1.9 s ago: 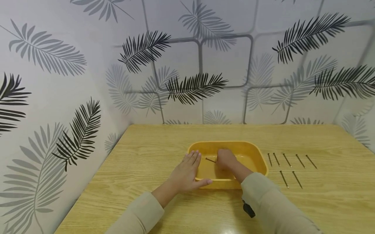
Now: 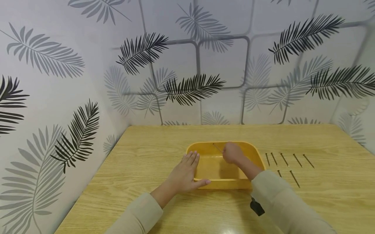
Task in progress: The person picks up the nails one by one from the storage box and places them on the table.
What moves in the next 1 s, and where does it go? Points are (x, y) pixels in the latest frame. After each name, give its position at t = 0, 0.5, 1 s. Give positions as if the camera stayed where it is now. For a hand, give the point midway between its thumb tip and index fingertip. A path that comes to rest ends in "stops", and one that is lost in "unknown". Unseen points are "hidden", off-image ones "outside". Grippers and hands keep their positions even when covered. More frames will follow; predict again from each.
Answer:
dark metal nail: (218, 148) (225, 146) (229, 145)
right hand: (224, 152) (229, 149) (231, 147)

